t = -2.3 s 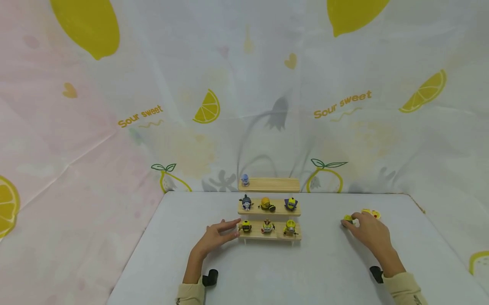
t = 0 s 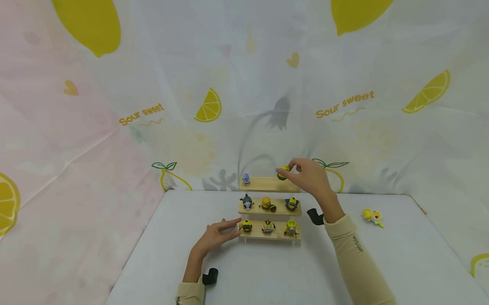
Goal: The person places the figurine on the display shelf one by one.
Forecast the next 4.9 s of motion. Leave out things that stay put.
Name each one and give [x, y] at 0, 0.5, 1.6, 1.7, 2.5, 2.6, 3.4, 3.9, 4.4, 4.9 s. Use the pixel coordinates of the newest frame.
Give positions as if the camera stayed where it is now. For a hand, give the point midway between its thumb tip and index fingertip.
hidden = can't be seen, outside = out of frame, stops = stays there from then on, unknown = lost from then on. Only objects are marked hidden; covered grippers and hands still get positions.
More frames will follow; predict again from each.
yellow and dark green minion figurine: [283, 173] [269, 175] [267, 179] stops
right hand: [279, 173] [264, 176] [261, 180] [261, 180] [275, 180] [279, 182] [310, 190] [332, 199] [354, 204] [372, 206]

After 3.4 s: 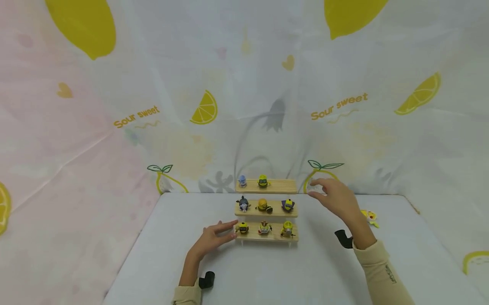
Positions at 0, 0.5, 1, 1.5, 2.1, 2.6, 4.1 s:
yellow and white figurine: [370, 217] [370, 217] [370, 217] [370, 217] [366, 217] [366, 217] [352, 205]
right hand: [306, 191] [328, 200] [349, 205] [367, 206] [370, 216] [365, 217] [347, 208]

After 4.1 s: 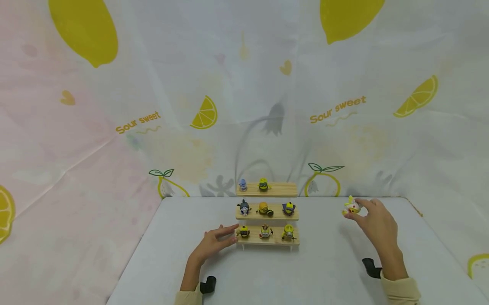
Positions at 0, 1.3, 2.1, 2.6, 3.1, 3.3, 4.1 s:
yellow and white figurine: [352, 207] [306, 182] [288, 181] stops
right hand: [348, 211] [301, 183] [283, 182] stops

